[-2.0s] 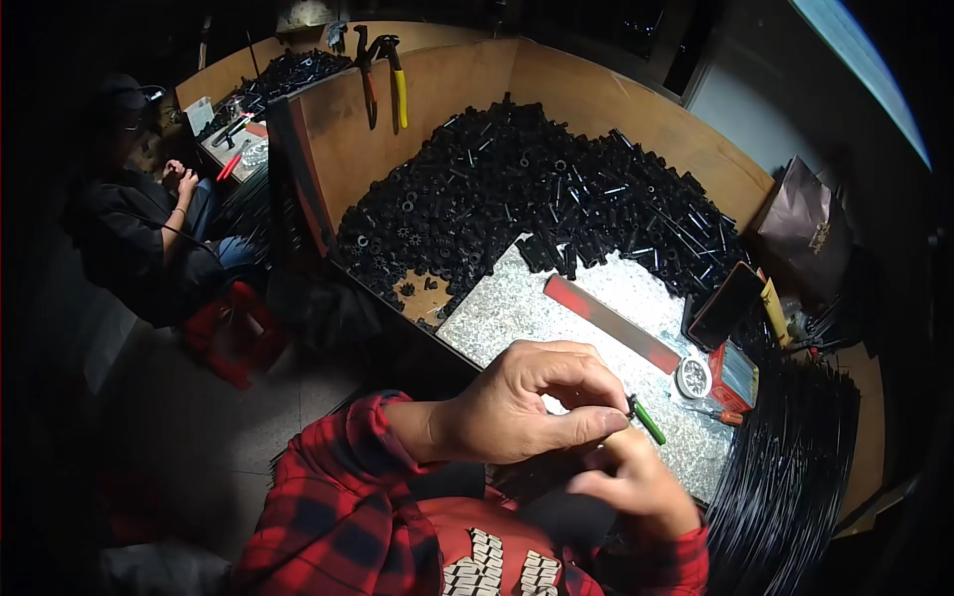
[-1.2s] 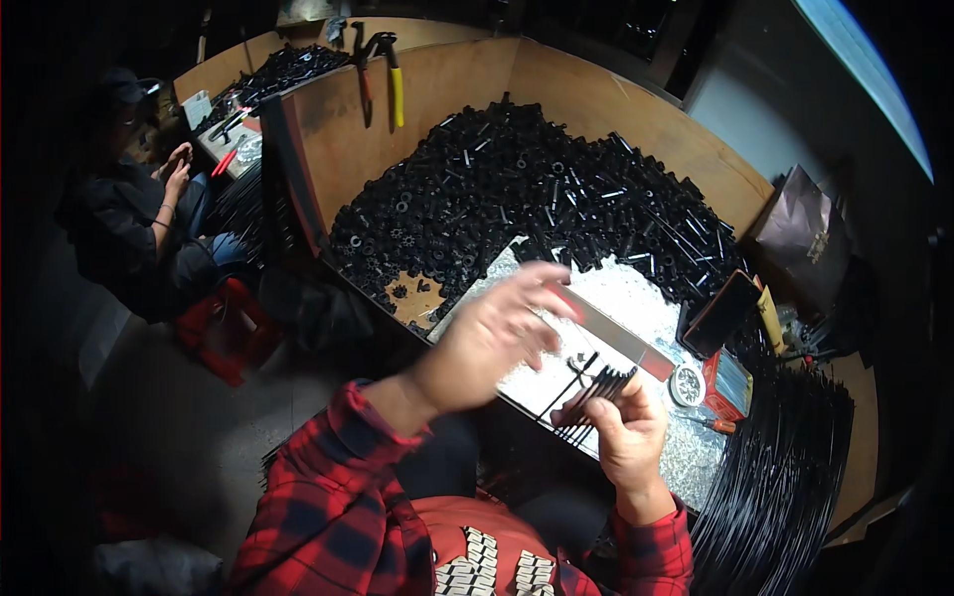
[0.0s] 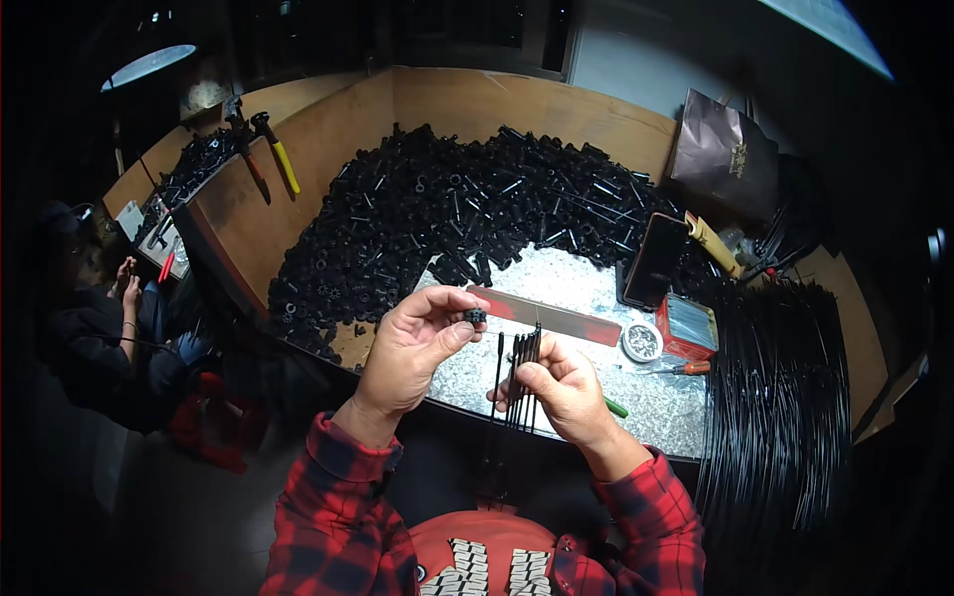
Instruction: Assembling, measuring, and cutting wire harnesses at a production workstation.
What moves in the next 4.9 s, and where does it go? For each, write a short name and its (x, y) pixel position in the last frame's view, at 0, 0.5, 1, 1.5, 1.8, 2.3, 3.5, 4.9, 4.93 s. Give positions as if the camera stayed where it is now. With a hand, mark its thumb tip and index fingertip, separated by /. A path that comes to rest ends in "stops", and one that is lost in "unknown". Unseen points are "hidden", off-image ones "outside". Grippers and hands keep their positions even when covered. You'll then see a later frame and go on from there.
bundle of black umbrella ribs: (519, 387) (515, 387) (505, 391) (507, 396) (505, 405) (506, 414) (460, 383) hidden hidden
black plastic umbrella hub: (474, 317) (498, 326) (487, 331) (497, 343) (497, 357) (503, 360) (432, 345) (443, 365) (444, 365)
left hand: (469, 327)/(470, 299) (486, 339)/(494, 312) (485, 350)/(479, 322) (486, 358)/(490, 337) (481, 370)/(485, 341) (488, 370)/(509, 342) (444, 363)/(448, 333) (463, 368)/(441, 310) (463, 369)/(443, 311)
right hand: (524, 366)/(518, 362) (523, 359)/(515, 358) (504, 366)/(503, 369) (507, 371)/(493, 379) (506, 382)/(482, 382) (514, 383)/(478, 377) (454, 379)/(456, 375) (448, 389)/(461, 394) (448, 389)/(462, 395)

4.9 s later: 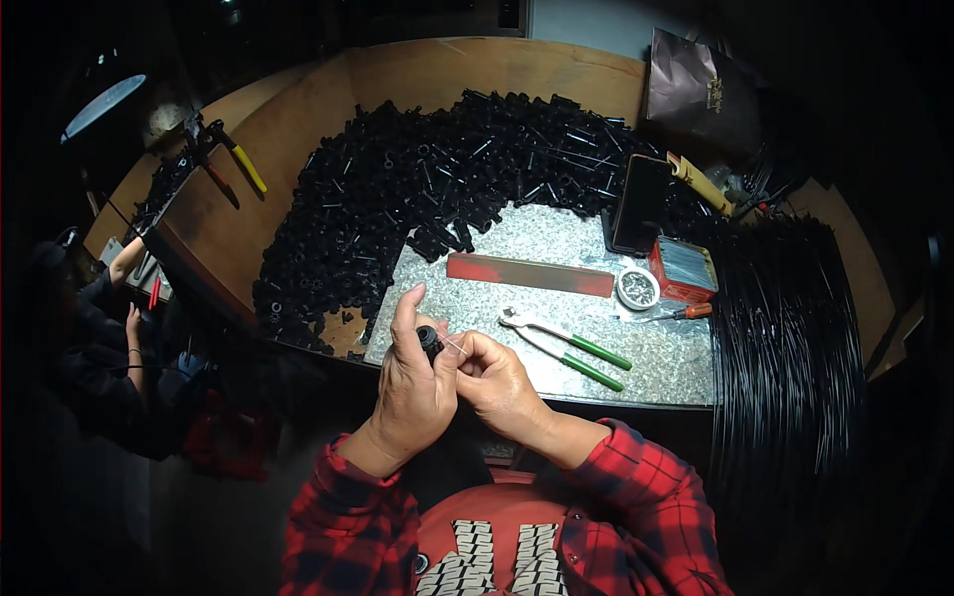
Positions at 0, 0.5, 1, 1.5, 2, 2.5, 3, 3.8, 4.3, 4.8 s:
black plastic umbrella hub: (426, 340) (430, 347) (426, 361) (420, 381) (453, 395) (463, 399) (462, 398) (462, 443) (458, 440) (462, 433)
green-handled cutting pincers: (566, 346) (566, 346) (558, 339) (567, 327) (551, 365) (541, 373) (541, 380) (541, 473) (533, 471) (531, 442)
left hand: (448, 341)/(416, 284) (444, 340)/(418, 294) (451, 356)/(442, 339) (453, 378)/(438, 374) (505, 427)/(467, 354) (521, 420)/(483, 366) (525, 411)/(488, 384) (492, 495)/(492, 437) (484, 496)/(489, 438) (506, 479)/(493, 416)
right hand: (438, 364)/(452, 368) (445, 382)/(456, 370) (574, 376)/(591, 358) (584, 355)/(595, 348) (585, 366)/(597, 353) (589, 361)/(581, 340) (592, 368)/(591, 360) (574, 521)/(568, 502) (569, 486)/(573, 496) (583, 462)/(553, 430)

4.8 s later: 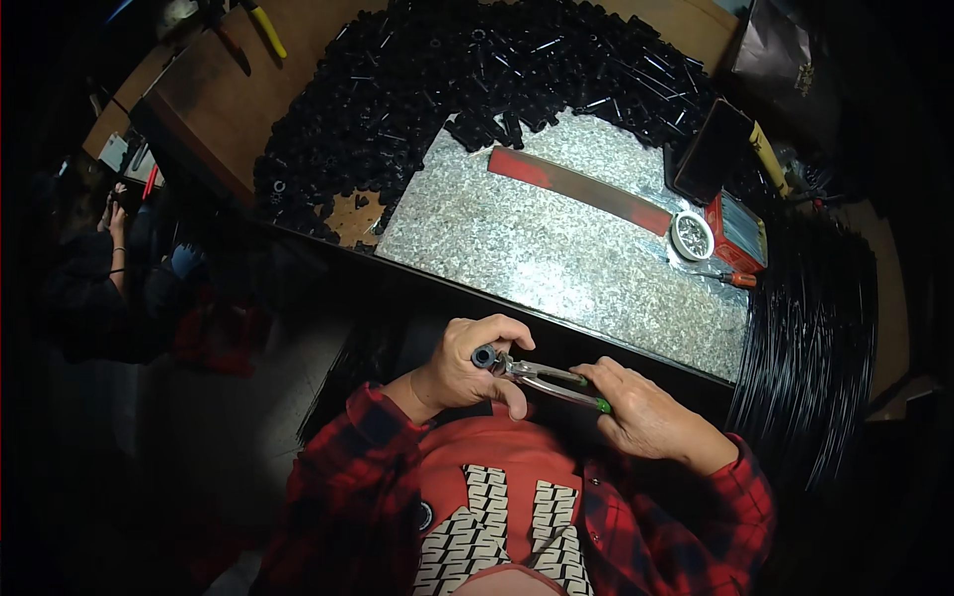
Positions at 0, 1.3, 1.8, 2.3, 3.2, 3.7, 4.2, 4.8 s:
black plastic umbrella hub: (484, 358) (460, 363) (460, 354) (480, 358) (511, 369) (508, 372) (491, 357) (489, 355)
green-handled cutting pincers: (566, 384) (674, 213) (686, 201) (720, 213) (610, 274) (625, 279) (588, 326) (581, 338)
left hand: (527, 422)/(524, 344) (510, 421)/(495, 316) (517, 401)/(494, 310) (536, 405)/(517, 305) (571, 422)/(551, 296) (565, 421)/(551, 303) (544, 416)/(521, 286) (541, 416)/(515, 285)
right hand: (606, 414)/(582, 370) (695, 235)/(701, 231) (698, 229)/(707, 224) (683, 233)/(680, 241) (583, 308)/(569, 318) (560, 316)/(553, 322) (525, 361)/(524, 358) (518, 365)/(515, 355)

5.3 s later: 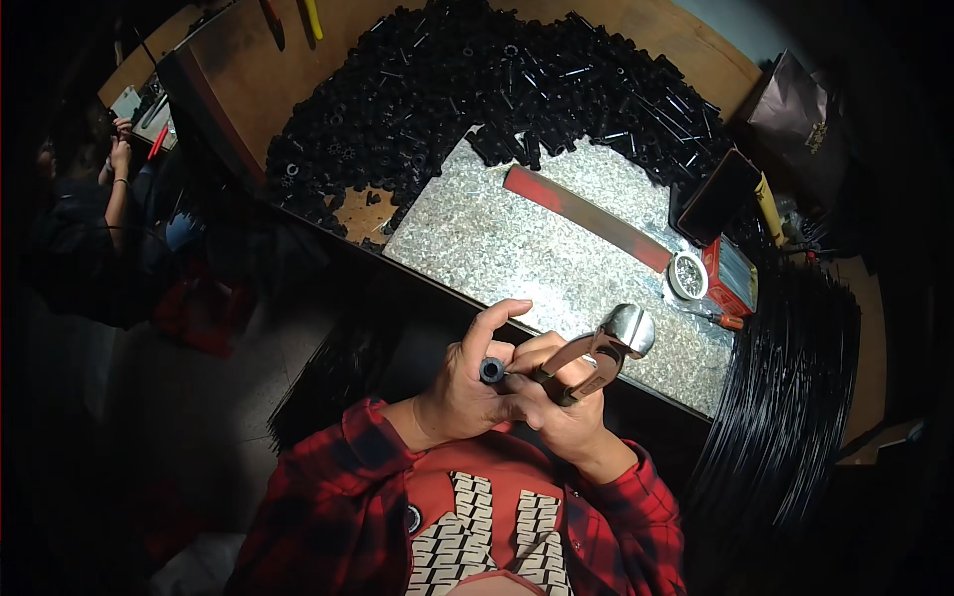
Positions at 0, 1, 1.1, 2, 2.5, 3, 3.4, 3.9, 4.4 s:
bundle of black umbrella ribs: hidden hidden hidden hidden hidden (350, 311) (322, 371) hidden hidden
black plastic umbrella hub: (490, 370) (457, 336) (459, 336) (467, 343) (463, 352) (205, 250) (192, 335) hidden hidden
green-handled cutting pincers: (581, 367) (544, 380) (545, 380) (560, 382) (561, 396) (605, 343) (626, 301) (635, 318) (635, 318)
left hand: (543, 426)/(518, 300) (519, 390)/(497, 286) (520, 391)/(497, 287) (523, 400)/(500, 287) (513, 385)/(510, 306) (132, 287)/(203, 183) (178, 367)/(206, 290) (343, 307)/(329, 280) (388, 324)/(380, 291)
right hand: (511, 384)/(510, 374) (584, 412)/(569, 349) (585, 409)/(572, 347) (592, 403)/(581, 343) (592, 417)/(573, 367) (605, 380)/(623, 323) (620, 339)/(641, 303) (732, 365)/(753, 376) (731, 368)/(746, 372)

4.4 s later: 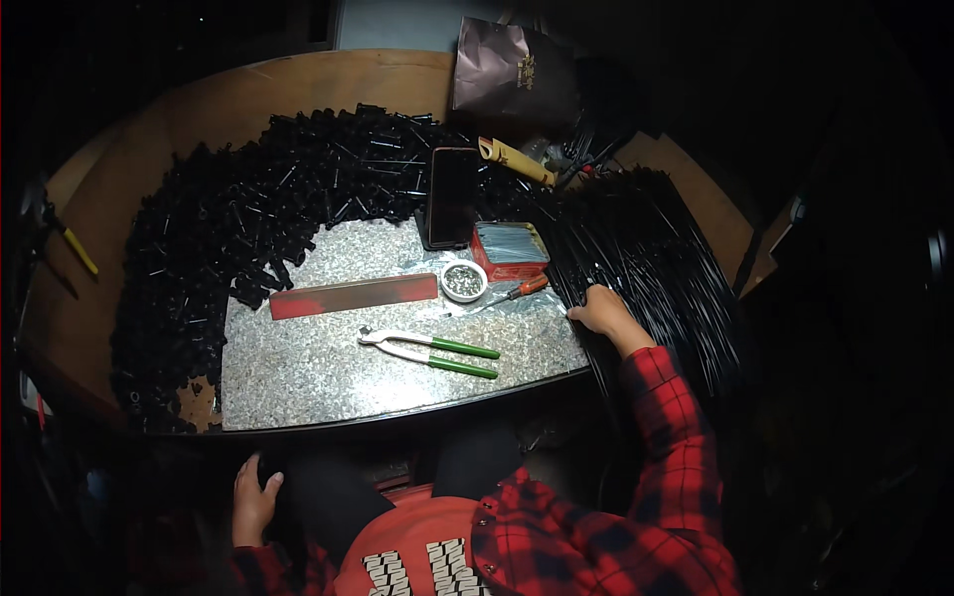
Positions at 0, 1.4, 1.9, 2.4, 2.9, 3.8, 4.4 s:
bundle of black umbrella ribs: hidden (671, 218) (678, 175) (492, 192) (286, 267) (279, 238) (340, 360)
left hand: (277, 477)/(255, 454) (286, 484)/(263, 455) (307, 482)/(285, 449) (376, 345)/(274, 249) (352, 298)/(302, 259) (298, 223)/(301, 190) (365, 451)/(360, 384)
right hand: (571, 315)/(590, 306) (658, 232)/(663, 220) (686, 188)/(688, 179) (528, 208)/(530, 194) (317, 260)/(316, 247) (393, 412)/(393, 421) (395, 442)/(388, 430)

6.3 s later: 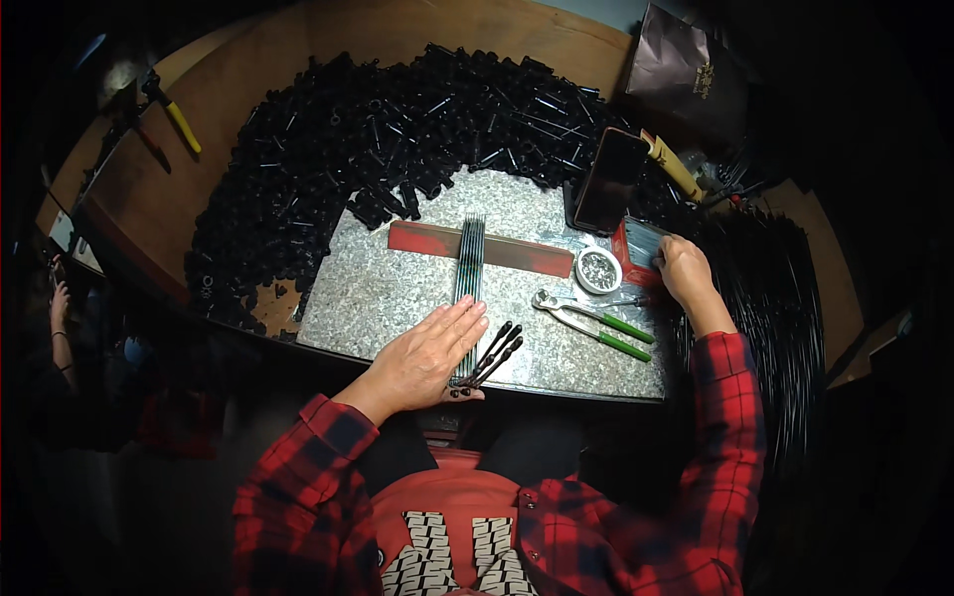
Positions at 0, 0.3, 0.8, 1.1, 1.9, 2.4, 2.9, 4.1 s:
right hand: (662, 258)/(666, 257) (647, 241)/(644, 232) (525, 240)/(513, 229) (526, 240)/(507, 222) (532, 234)/(529, 234) (525, 232)/(520, 231) (517, 234)/(514, 233) (670, 248)/(670, 245)

